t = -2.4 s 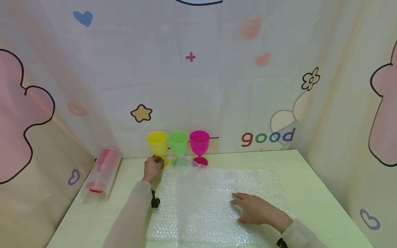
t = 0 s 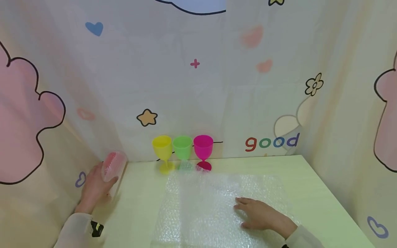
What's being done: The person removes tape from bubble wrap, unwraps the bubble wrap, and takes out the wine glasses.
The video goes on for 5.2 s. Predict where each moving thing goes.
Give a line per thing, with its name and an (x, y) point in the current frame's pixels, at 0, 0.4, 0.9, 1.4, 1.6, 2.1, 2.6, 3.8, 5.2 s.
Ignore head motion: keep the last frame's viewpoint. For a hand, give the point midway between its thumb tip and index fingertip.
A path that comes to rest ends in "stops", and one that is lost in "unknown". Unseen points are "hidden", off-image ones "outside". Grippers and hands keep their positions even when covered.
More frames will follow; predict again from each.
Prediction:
red plastic wine glass: (112, 169) (112, 170) (112, 169) (112, 167) (114, 165) (121, 156) (134, 152) (196, 161) (206, 195)
clear bubble wrap sheet: (112, 175) (112, 175) (112, 175) (113, 173) (114, 171) (120, 163) (133, 161) (194, 168) (207, 204)
left hand: (119, 168) (118, 171) (115, 173) (116, 171) (117, 170) (122, 164) (134, 163) (189, 172) (199, 201)

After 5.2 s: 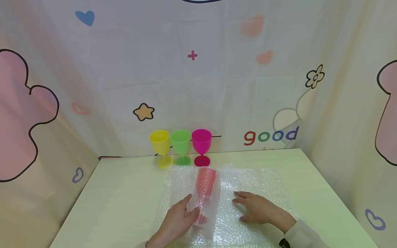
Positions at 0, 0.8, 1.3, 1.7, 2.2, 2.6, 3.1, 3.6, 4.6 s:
left hand: (198, 196) (205, 196) (207, 198) (209, 198) (209, 199) (207, 199) (207, 199) (207, 189) (217, 178)
right hand: (235, 205) (235, 205) (229, 192) (216, 190) (214, 194) (222, 191) (230, 189) (227, 188) (218, 169)

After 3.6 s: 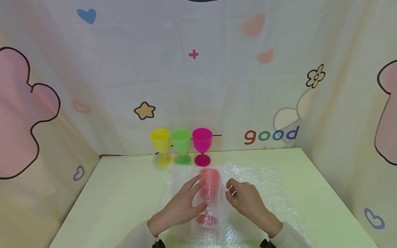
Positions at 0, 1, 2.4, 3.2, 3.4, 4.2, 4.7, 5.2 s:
left hand: (208, 188) (218, 177) (213, 178) (213, 165) (213, 165) (206, 166) (213, 168) (212, 168)
right hand: (228, 187) (219, 168) (224, 167) (220, 166) (219, 165) (223, 165) (219, 164) (218, 163)

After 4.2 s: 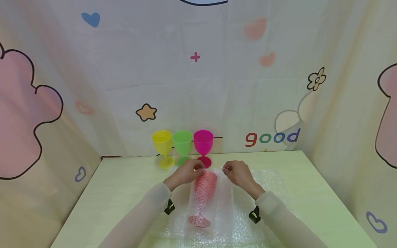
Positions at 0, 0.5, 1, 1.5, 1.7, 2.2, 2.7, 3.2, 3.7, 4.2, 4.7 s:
left hand: (207, 168) (214, 170) (213, 170) (210, 167) (208, 166) (202, 163) (195, 162) (188, 163) (183, 165) (196, 161) (192, 163)
right hand: (224, 167) (220, 165) (219, 165) (222, 165) (223, 166) (227, 166) (230, 166) (233, 168) (236, 168) (225, 163) (228, 163)

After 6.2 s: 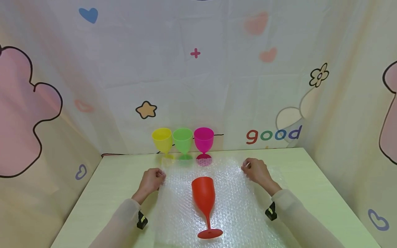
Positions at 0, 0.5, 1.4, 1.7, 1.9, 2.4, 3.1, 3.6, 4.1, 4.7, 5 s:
red plastic wine glass: (205, 199) (209, 199) (209, 199) (209, 199) (209, 199) (209, 199) (209, 199) (209, 199) (217, 198) (216, 199) (212, 199)
left hand: (170, 172) (169, 173) (179, 176) (179, 185) (179, 188) unknown
right hand: (242, 164) (241, 159) (232, 181) (233, 183) (234, 184) stops

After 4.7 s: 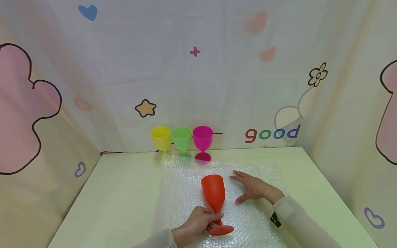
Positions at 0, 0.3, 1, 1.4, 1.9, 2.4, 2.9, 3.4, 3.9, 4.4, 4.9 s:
red plastic wine glass: (215, 197) (211, 197) (209, 190) (202, 178) (192, 165) (176, 152) (155, 145) (146, 146) (143, 151) stops
left hand: (223, 212) (221, 212) (220, 207) (213, 195) (204, 181) (189, 169) (168, 159) (159, 158) (154, 161) stops

